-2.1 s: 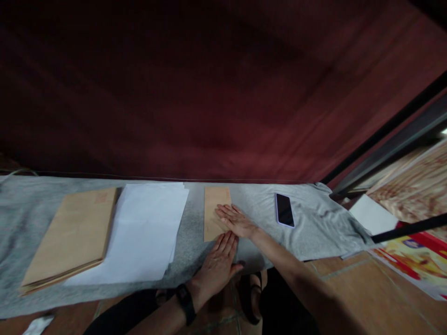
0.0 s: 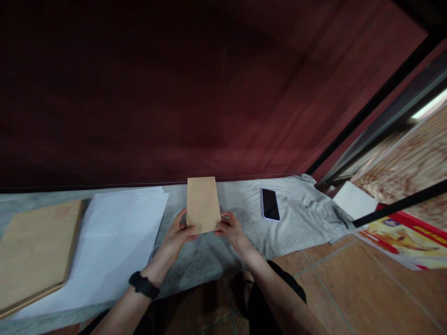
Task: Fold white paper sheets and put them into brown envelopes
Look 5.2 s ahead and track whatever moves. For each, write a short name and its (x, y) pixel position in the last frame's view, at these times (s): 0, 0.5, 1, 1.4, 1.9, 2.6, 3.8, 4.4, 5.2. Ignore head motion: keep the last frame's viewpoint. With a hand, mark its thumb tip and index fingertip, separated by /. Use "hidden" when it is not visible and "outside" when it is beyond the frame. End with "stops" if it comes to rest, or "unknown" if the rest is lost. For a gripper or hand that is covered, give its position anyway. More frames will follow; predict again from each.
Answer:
left hand: (197, 227)/(189, 210) (200, 229)/(192, 213) (198, 233)/(194, 213) (197, 228)/(200, 220) (216, 219)/(220, 209) (219, 220)/(221, 209) (215, 237)/(216, 226) (193, 220)/(190, 221) (204, 232)/(194, 218)
right hand: (217, 223)/(221, 218) (220, 221)/(222, 217) (225, 224)/(222, 215) (213, 234)/(212, 219) (223, 233)/(214, 235) (226, 230)/(218, 234) (223, 223)/(220, 227) (215, 220)/(214, 223) (201, 254)/(202, 233)

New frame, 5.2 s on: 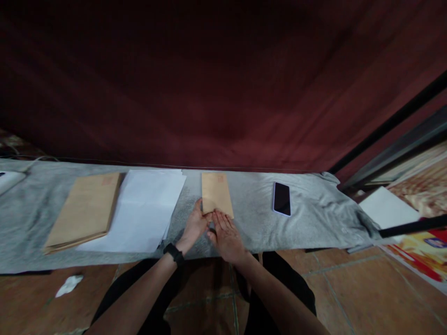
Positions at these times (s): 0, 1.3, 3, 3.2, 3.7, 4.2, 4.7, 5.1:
brown envelope: (217, 195) (238, 181) (261, 194) stops
white paper sheet: (141, 209) (141, 209) (141, 209) (141, 209) (140, 209) (140, 209) (198, 215) (211, 210)
left hand: (214, 213)/(206, 200) (222, 209)/(219, 201) (218, 208)/(220, 205) (208, 206)/(212, 202) (172, 212)/(163, 206) (169, 207)/(170, 207) (218, 212)/(218, 214) (197, 208)/(195, 197)
right hand: (209, 232)/(212, 214) (242, 202)/(239, 202) (262, 216)/(264, 217) unknown

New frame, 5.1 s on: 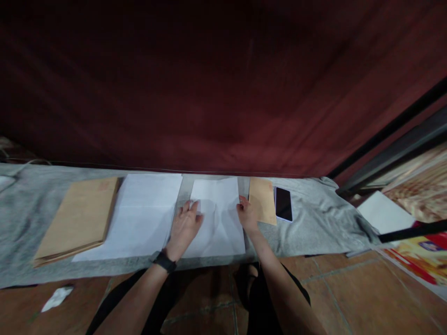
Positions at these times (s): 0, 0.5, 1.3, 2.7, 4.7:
white paper sheet: (213, 216) (213, 216) (214, 218) (218, 217) (212, 204)
left hand: (198, 214)/(196, 202) (217, 221)/(220, 205) (196, 221)/(190, 207) (197, 260)/(212, 241) (196, 207)/(193, 212)
right hand: (238, 207)/(235, 198) (218, 213)/(217, 201) (229, 229)/(231, 214) (235, 219)/(231, 208) (234, 205)/(236, 207)

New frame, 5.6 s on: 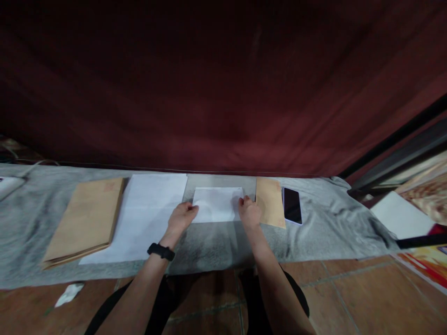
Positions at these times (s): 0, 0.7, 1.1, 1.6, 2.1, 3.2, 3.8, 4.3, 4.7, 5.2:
left hand: (197, 208)/(195, 215) (197, 206)/(195, 211) (197, 206)/(194, 209) (226, 208)/(224, 196) (208, 205)/(202, 193) (230, 201)/(225, 191) (206, 199)/(200, 189) (223, 227)/(219, 210) (221, 234)/(208, 213) (215, 219)/(209, 204)
right hand: (243, 200)/(245, 202) (238, 198)/(241, 194) (222, 207)/(225, 197) (226, 209)/(225, 196) (236, 203)/(241, 194) (229, 201)/(231, 190) (236, 201)/(241, 192) (215, 233)/(213, 214) (229, 226)/(232, 211) (233, 220)/(234, 206)

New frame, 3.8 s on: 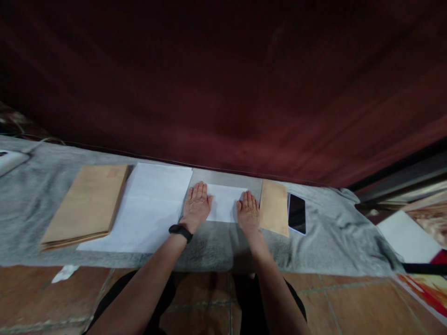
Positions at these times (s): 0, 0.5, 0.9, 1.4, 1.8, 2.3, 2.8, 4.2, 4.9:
left hand: (210, 196)/(205, 185) (225, 228)/(223, 210) (222, 234)/(211, 211) (217, 219)/(213, 202) (222, 215)/(223, 201) (210, 210)/(206, 196) (224, 202)/(226, 192) (216, 201)/(212, 188) (223, 223)/(225, 207)
right hand: (240, 202)/(245, 193) (216, 233)/(216, 213) (231, 227)/(236, 211) (236, 222)/(238, 207) (227, 214)/(225, 202) (236, 212)/(243, 201) (230, 200)/(228, 191) (231, 201)/(236, 190) (225, 218)/(225, 205)

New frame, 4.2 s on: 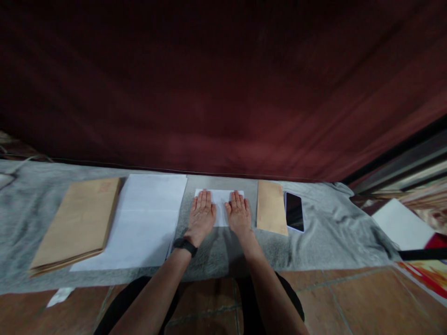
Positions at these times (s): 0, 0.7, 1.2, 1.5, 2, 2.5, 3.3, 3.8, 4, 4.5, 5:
left hand: (212, 207)/(208, 194) (221, 229)/(222, 212) (217, 227)/(205, 210) (220, 228)/(209, 209) (226, 227)/(217, 209) (226, 226)/(222, 209) (219, 221)/(221, 223) (226, 233)/(227, 218) (225, 235)/(221, 216) (219, 237)/(223, 218) (211, 235)/(212, 216)
right hand: (228, 205)/(232, 194) (223, 223)/(222, 210) (240, 217)/(246, 204) (243, 213)/(243, 207) (247, 212)/(250, 204) (240, 207)/(240, 212) (243, 211)/(243, 214) (241, 217)/(239, 220) (242, 217)/(241, 220) (216, 237)/(215, 218) (219, 237)/(223, 218)

